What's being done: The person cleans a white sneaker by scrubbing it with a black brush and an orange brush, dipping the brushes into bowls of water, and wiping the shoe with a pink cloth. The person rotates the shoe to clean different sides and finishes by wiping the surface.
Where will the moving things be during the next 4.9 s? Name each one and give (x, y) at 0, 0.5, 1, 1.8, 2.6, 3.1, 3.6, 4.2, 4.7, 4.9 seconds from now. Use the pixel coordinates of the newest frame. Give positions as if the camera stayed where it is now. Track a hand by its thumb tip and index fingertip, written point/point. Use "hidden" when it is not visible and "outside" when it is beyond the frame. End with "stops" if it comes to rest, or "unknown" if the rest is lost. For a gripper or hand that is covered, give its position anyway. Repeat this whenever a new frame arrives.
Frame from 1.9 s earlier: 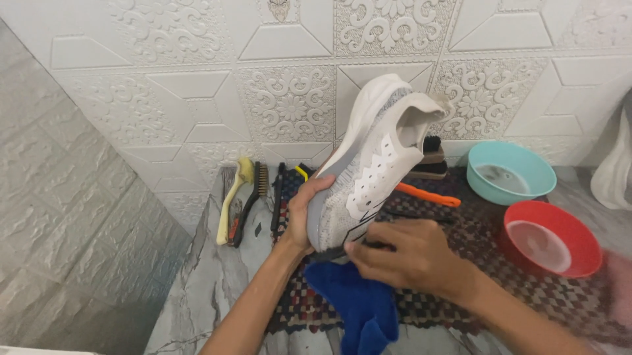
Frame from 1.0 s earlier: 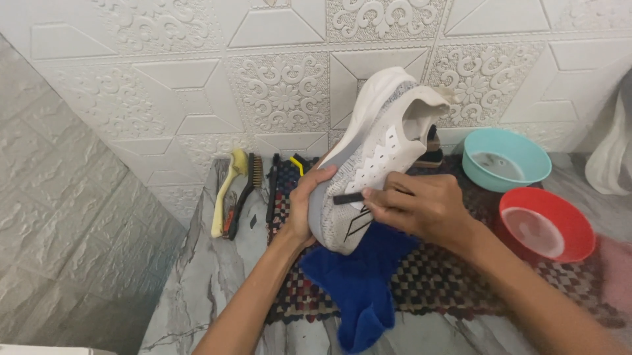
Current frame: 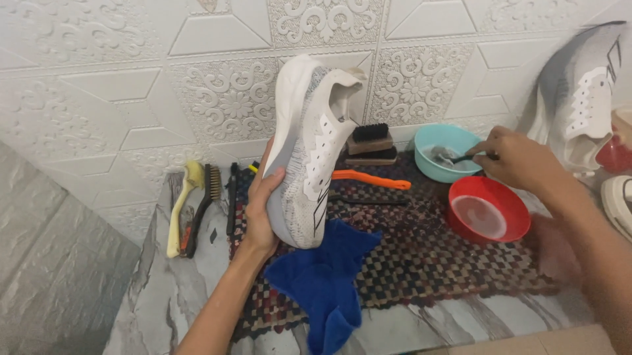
white and grey sneaker: (309, 153) (298, 145) (297, 143) (307, 146) (302, 144) (303, 146) (315, 151) (308, 147) (238, 122) (215, 120)
slim black brush: (471, 156) (507, 207) (430, 191) (309, 223) (298, 231) (305, 183) (299, 220) (300, 215) (290, 224) (309, 197)
left hand: (281, 169)/(277, 132) (274, 167)/(265, 134) (272, 166)/(262, 133) (277, 163)/(272, 129) (275, 164)/(268, 129) (278, 160)/(274, 127) (285, 168)/(283, 134) (276, 162)/(280, 130) (209, 157)/(209, 125) (195, 167)/(190, 133)
right hand: (477, 158)/(468, 155) (523, 215)/(524, 200) (451, 204)/(435, 190) (310, 230)/(319, 227) (298, 230)/(311, 228) (308, 181)/(314, 179) (299, 220)/(313, 217) (305, 217)/(317, 214) (289, 227)/(298, 221) (307, 196)/(318, 199)

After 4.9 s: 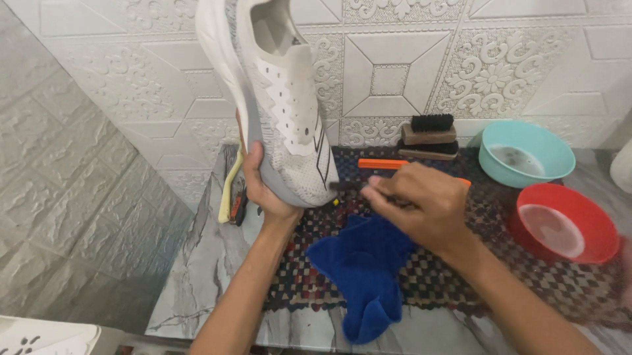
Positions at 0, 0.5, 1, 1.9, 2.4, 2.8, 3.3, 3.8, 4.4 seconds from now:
white and grey sneaker: (276, 99) (270, 98) (276, 105) (335, 114) (347, 137) (344, 139) (346, 140) (346, 138) (361, 145)
slim black brush: (363, 185) (401, 157) (395, 177) (418, 189) stops
orange brush: (400, 166) (400, 166) (400, 166) (419, 141) (565, 139) (609, 188) (603, 245) (607, 252) (607, 203)
left hand: (254, 143)/(251, 109) (240, 142)/(250, 113) (244, 134)/(257, 109) (304, 152)/(312, 127) (318, 139)/(344, 129) (318, 146)/(344, 143) (322, 153)/(343, 149) (323, 151)/(346, 147) (342, 152)/(340, 112)
right hand: (361, 185)/(373, 189) (401, 163)/(406, 157) (401, 184)/(400, 179) (439, 152)/(446, 143) (584, 144)/(598, 150) outside (622, 255)/outside (631, 266)/outside outside

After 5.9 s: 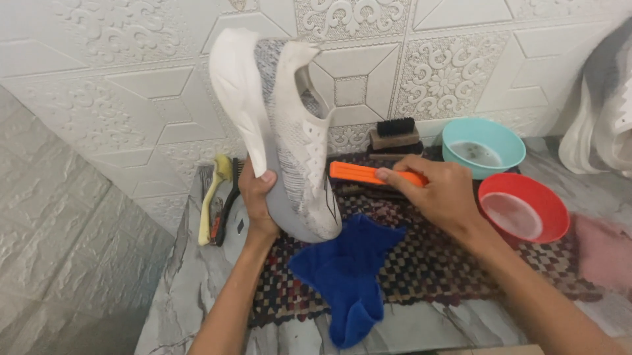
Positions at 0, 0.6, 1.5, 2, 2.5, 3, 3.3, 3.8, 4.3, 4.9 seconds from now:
white and grey sneaker: (286, 138) (307, 144) (340, 170) (340, 162) (316, 148) (284, 141) (273, 135) (261, 134) (224, 131) (254, 122)
orange brush: (375, 176) (377, 213) (364, 167) (354, 190) (343, 221) (370, 170) (320, 206) (346, 191) (363, 186) (456, 141)
left hand: (269, 170)/(273, 149) (292, 162)/(293, 131) (322, 178)/(327, 163) (321, 174)/(329, 154) (293, 165)/(305, 166) (262, 160)/(277, 149) (259, 173)/(267, 155) (246, 170)/(255, 133) (211, 170)/(217, 133) (245, 160)/(246, 128)
right hand: (383, 173)/(397, 176) (379, 179)/(412, 200) (366, 123)/(395, 151) (359, 148)/(382, 167) (351, 179)/(373, 205) (376, 144)/(397, 172) (322, 202)/(341, 210) (349, 189)/(374, 189) (368, 185)/(394, 183) (465, 159)/(484, 137)

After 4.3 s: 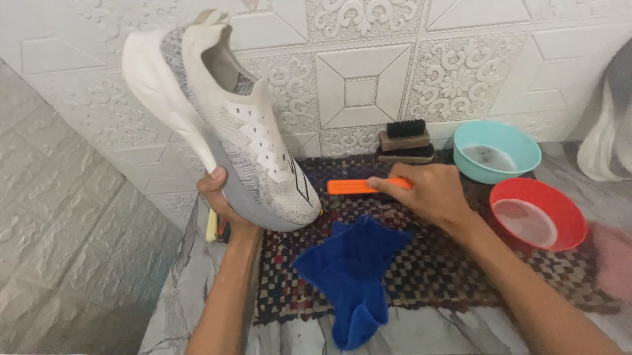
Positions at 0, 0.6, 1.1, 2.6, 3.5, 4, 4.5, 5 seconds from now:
white and grey sneaker: (232, 128) (262, 120) (283, 135) (269, 132) (254, 124) (214, 120) (240, 125) (255, 129)
orange brush: (370, 185) (466, 142) (511, 156) (564, 184) (339, 204) (369, 169) (377, 163) (338, 216)
left hand: (219, 167)/(226, 131) (252, 157)/(254, 126) (262, 160)/(270, 128) (244, 142)/(261, 115) (235, 140)/(236, 112) (198, 140)/(204, 108) (220, 146)/(229, 118) (236, 147)/(241, 118)
right hand: (375, 185)/(401, 184) (475, 161)/(496, 138) (525, 160)/(522, 157) (596, 209)/(599, 197) (332, 206)/(368, 193) (369, 172)/(403, 167) (376, 160)/(408, 164) (333, 213)/(374, 202)

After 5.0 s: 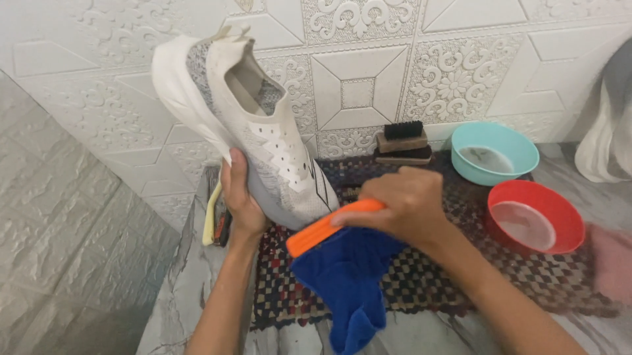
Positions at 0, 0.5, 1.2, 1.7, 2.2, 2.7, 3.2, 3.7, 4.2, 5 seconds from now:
white and grey sneaker: (252, 133) (264, 138) (275, 144) (270, 142) (269, 141) (269, 146) (267, 145) (319, 158) (323, 159) (284, 152)
orange brush: (336, 221) (342, 203) (332, 210) (364, 177) (383, 163) (395, 161) (390, 165) (361, 218) (356, 175) (368, 186)
left hand: (232, 152)/(238, 122) (246, 150)/(250, 119) (260, 160)/(260, 131) (252, 155)/(253, 123) (249, 155)/(253, 125) (233, 152)/(258, 124) (235, 150)/(260, 123) (296, 148)/(315, 138) (308, 145)/(326, 143) (250, 154)/(279, 130)
right hand: (331, 218)/(372, 207) (340, 201)/(374, 193) (329, 210)/(365, 204) (366, 176)/(398, 174) (380, 159)/(417, 164) (393, 155)/(420, 165) (387, 158)/(409, 173) (366, 181)/(386, 203) (372, 132)/(383, 164) (381, 153)/(394, 177)

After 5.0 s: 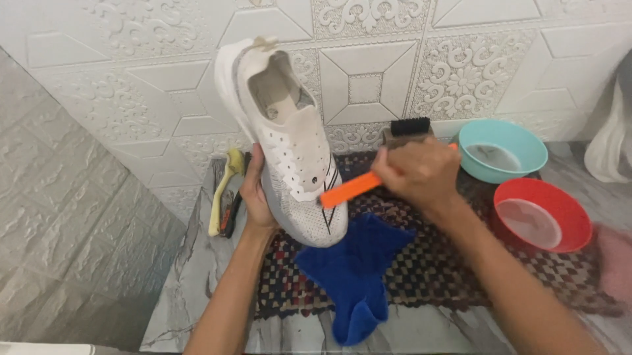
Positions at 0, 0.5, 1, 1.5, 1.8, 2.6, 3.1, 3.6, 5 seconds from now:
white and grey sneaker: (286, 146) (276, 138) (228, 132) (193, 136) (200, 131) (265, 142) stops
orange brush: (370, 181) (382, 189) (360, 179) (378, 155) (363, 161) (390, 151) (372, 188) (540, 177) (434, 207)
left hand: (253, 147)/(282, 124) (249, 147)/(270, 120) (218, 150)/(219, 123) (183, 152)/(182, 133) (182, 149)/(195, 120) (234, 141)/(264, 113) (237, 139)/(268, 111) stops
right hand: (384, 148)/(396, 172) (406, 153)/(415, 182) (377, 156)/(387, 175) (383, 154)/(408, 165) (370, 158)/(393, 164) (393, 146)/(410, 163) (366, 183)/(385, 195) (567, 204)/(558, 174) (443, 217)/(441, 212)

